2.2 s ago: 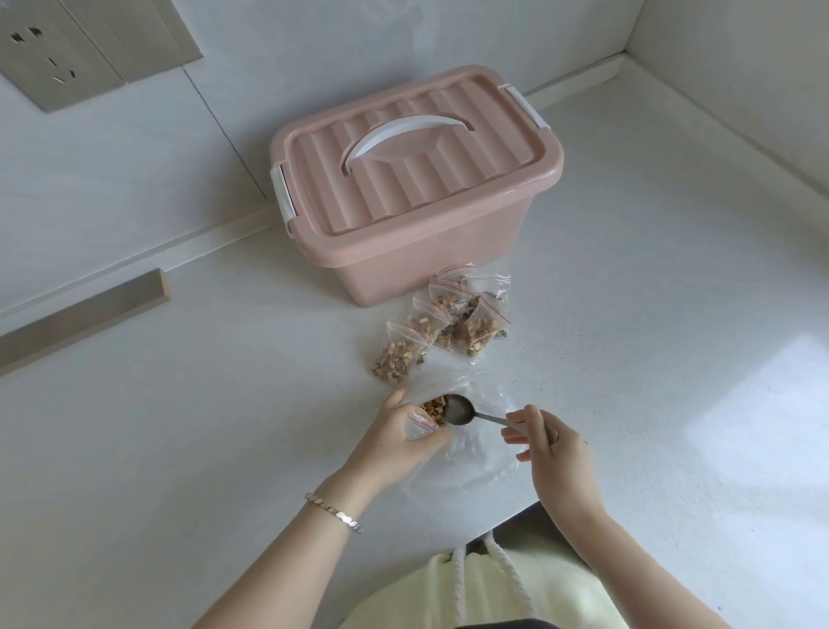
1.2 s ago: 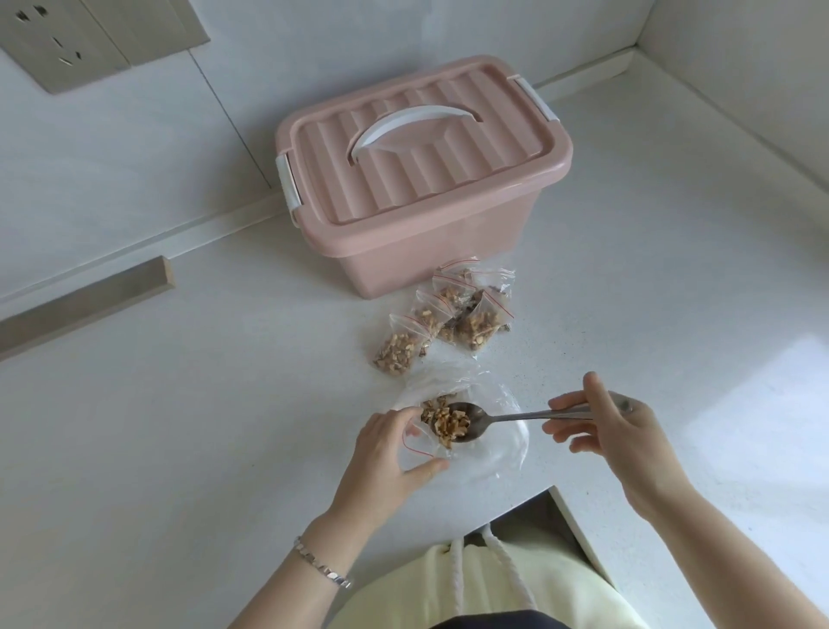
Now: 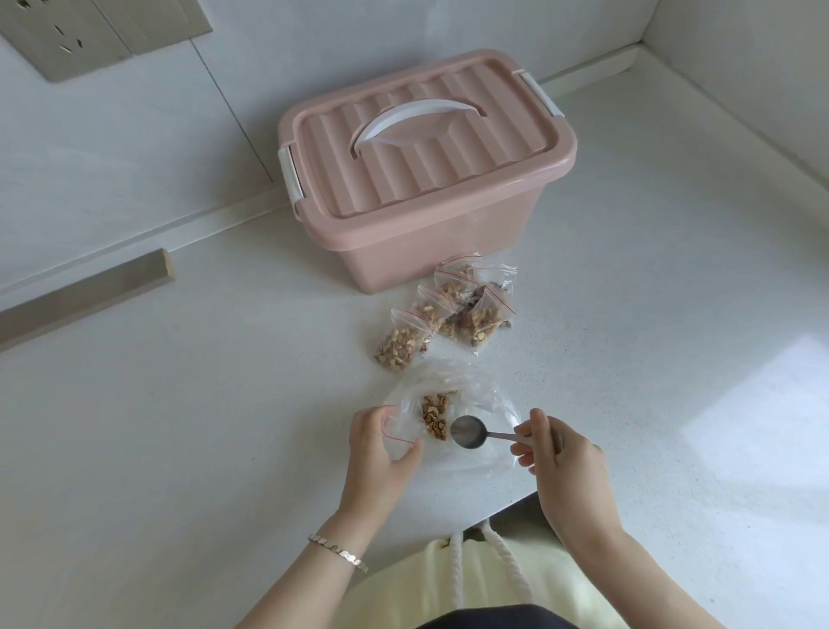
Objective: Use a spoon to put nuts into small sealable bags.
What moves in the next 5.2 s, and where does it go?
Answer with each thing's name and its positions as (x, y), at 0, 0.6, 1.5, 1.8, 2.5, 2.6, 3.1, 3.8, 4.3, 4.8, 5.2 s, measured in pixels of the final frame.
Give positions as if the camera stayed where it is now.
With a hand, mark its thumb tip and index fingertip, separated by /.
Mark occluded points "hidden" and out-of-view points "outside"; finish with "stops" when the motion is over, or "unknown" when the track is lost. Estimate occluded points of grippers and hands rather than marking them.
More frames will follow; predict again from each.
metal spoon: (503, 436) (494, 436) (517, 434) (490, 428) (507, 368) (506, 369) (505, 402) (507, 429) (522, 425) (503, 424) (505, 422)
large clear plastic bag: (453, 418) (453, 418) (453, 418) (453, 418) (460, 423) (464, 419) (469, 434) stops
small zip bag of nuts: (400, 441) (412, 453) (405, 448) (411, 453) (422, 434) (422, 431) (413, 431) (412, 447) (418, 436) stops
left hand: (418, 444)/(399, 410) (443, 435)/(432, 420) (425, 446)/(410, 421) (428, 448)/(411, 416) (443, 426)/(432, 410) (443, 420)/(433, 408) (434, 413)/(425, 401) (433, 432)/(424, 417) (431, 442)/(422, 418) (431, 448)/(427, 428) (434, 430)/(422, 413)
right hand: (534, 411)/(513, 435) (539, 419)/(510, 436) (576, 411)/(539, 434) (543, 397)/(508, 428) (544, 348)/(520, 370) (536, 345)/(516, 367) (540, 379)/(517, 401) (547, 418)/(518, 432) (587, 395)/(548, 424) (532, 406)/(513, 440) (539, 402)/(515, 425)

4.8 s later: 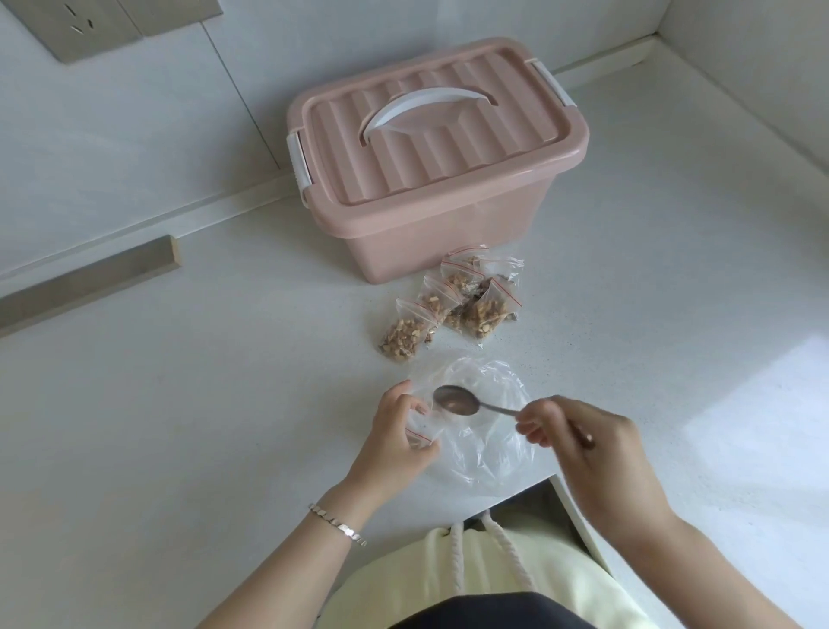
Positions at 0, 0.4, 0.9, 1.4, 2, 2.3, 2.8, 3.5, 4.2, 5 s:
metal spoon: (508, 412) (509, 413) (510, 425) (522, 419) (500, 411) (530, 404) (493, 401) (509, 411) (465, 422) (518, 406)
small zip bag of nuts: (421, 432) (417, 428) (429, 421) (414, 422) (406, 432) (419, 432) (416, 422) (409, 425) (406, 431) (345, 434)
left hand: (434, 437)/(430, 417) (437, 420)/(426, 402) (452, 411)/(439, 396) (421, 428)/(417, 403) (416, 438)/(414, 411) (434, 434)/(429, 411) (426, 406)/(423, 395) (419, 423)/(418, 410) (417, 433)/(415, 396) (417, 386)/(405, 368)
right hand: (538, 395)/(517, 429) (544, 394)/(519, 416) (548, 408)/(517, 427) (578, 398)/(544, 422) (533, 403)/(511, 429) (566, 389)/(538, 412) (534, 384)/(505, 403) (563, 399)/(530, 415) (484, 414)/(468, 434) (556, 394)/(530, 417)

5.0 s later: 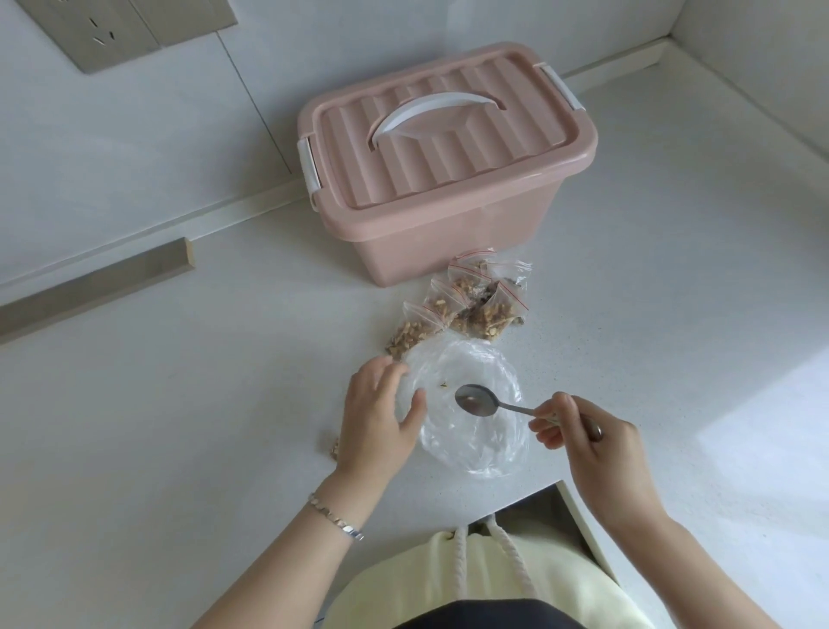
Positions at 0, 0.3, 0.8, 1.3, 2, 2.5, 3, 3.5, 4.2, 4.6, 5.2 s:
metal spoon: (522, 410) (509, 393) (505, 396) (488, 397) (503, 407) (498, 426) (520, 427) (516, 417) (530, 420) (517, 420) (548, 424)
left hand: (422, 388)/(410, 371) (442, 400)/(431, 373) (407, 398)/(407, 362) (407, 403)/(418, 359) (414, 403)/(428, 344) (422, 398)/(430, 348) (430, 407)/(421, 365) (427, 399)/(418, 368) (420, 408)/(420, 374) stops
right hand: (561, 399)/(534, 421) (530, 384)/(511, 404) (544, 386)/(518, 403) (521, 386)/(498, 401) (542, 390)/(513, 412) (535, 410)/(506, 432) (572, 413)/(537, 433) (564, 404)/(530, 426) (578, 404)/(546, 425) (553, 406)/(527, 427) (602, 412)/(571, 432)

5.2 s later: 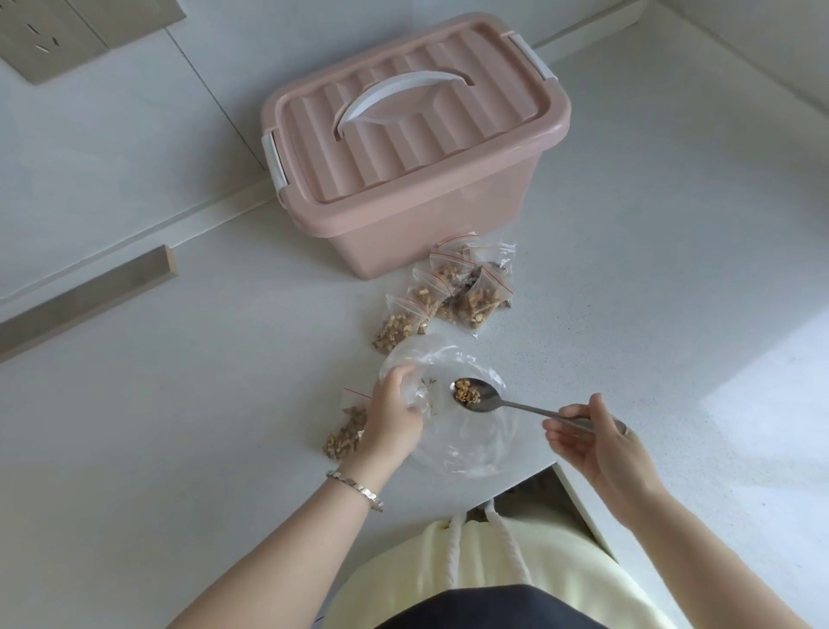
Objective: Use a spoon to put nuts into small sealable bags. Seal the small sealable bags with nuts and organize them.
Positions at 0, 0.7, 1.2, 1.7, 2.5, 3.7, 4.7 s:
metal spoon: (532, 410) (578, 353) (512, 368) (434, 390) (500, 393) (648, 385) (648, 385)
large clear plastic bag: (451, 406) (542, 327) stops
small zip bag of nuts: (346, 429) (346, 429) (363, 408) (372, 417) (360, 413) (416, 398) (476, 407)
left hand: (413, 400)/(413, 364) (402, 390)/(407, 366) (369, 418)/(359, 405) (387, 428)/(378, 393) (377, 421)/(360, 386) (437, 406)/(420, 363) (500, 352)/(502, 378)
right hand: (590, 392)/(559, 415) (661, 330)/(610, 359) (596, 331)/(551, 367) (513, 331)/(484, 380) (560, 370)/(533, 396) (432, 422)/(422, 385) (499, 353)/(499, 358)

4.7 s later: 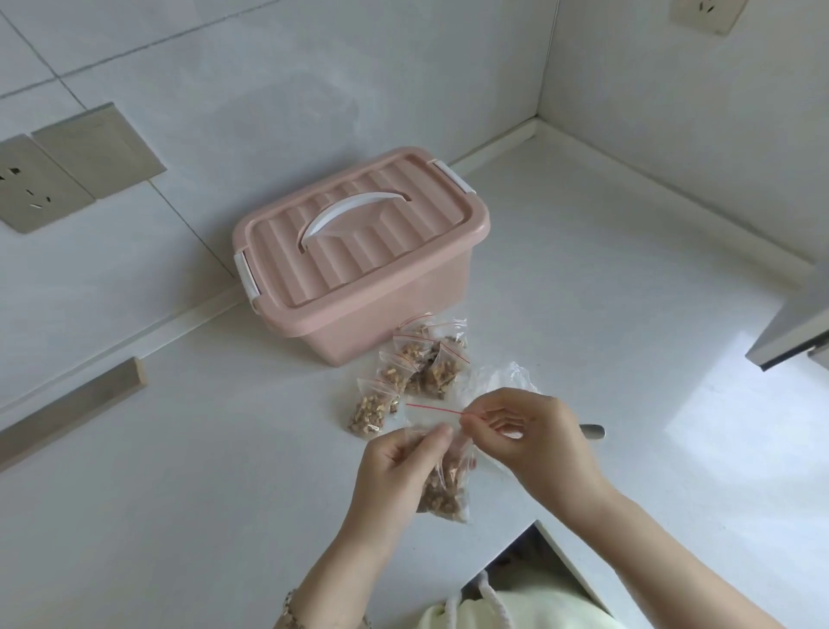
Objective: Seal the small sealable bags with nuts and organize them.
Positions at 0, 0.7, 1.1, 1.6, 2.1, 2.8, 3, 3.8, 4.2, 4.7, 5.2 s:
small zip bag of nuts: (443, 473) (445, 485) (447, 480) (462, 478) (471, 478) (469, 484) (462, 485) (448, 509) (425, 501) (376, 492) (379, 490)
left hand: (459, 421)/(465, 444) (427, 428)/(457, 440) (430, 423)/(458, 436) (433, 425)/(436, 426) (457, 449)/(455, 442) (464, 453)/(468, 455) (470, 461)/(473, 467) (438, 487)/(435, 499) (396, 491)/(395, 496) (336, 471)/(332, 463) (331, 441)/(312, 403)
right hand: (459, 422)/(459, 426) (478, 439)/(487, 419) (464, 441)/(475, 408) (496, 442)/(499, 401) (496, 450)/(502, 411) (480, 456)/(497, 427) (467, 461)/(474, 425) (460, 474)/(462, 482) (428, 483)/(442, 487) (372, 381)/(381, 372) (370, 409)/(376, 415)

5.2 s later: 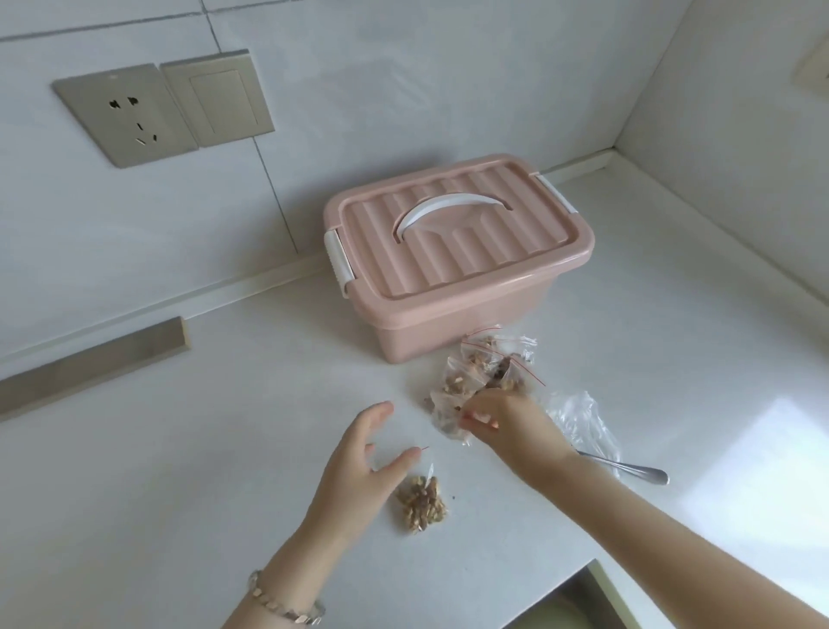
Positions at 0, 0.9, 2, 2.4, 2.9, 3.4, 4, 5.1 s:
small zip bag of nuts: (453, 415) (590, 530) (611, 523) (630, 508) (630, 514) (619, 517) (561, 514) (475, 462)
small zip bag of nuts: (517, 380) (517, 380) (517, 380) (517, 380) (517, 380) (517, 380) (517, 380) (527, 404)
left hand: (423, 447)/(403, 403) (590, 471)/(600, 479) (599, 492)/(609, 496) (611, 503)/(581, 481) (625, 510)/(614, 506) (618, 510)/(606, 507) (563, 506)/(560, 501) (502, 436)/(474, 394)
right hand: (460, 419)/(465, 426) (592, 458)/(594, 479) (626, 487)/(611, 499) (645, 473)/(624, 477) (645, 477)/(620, 485) (631, 486)/(614, 491) (582, 490)/(574, 498) (540, 414)/(539, 416)

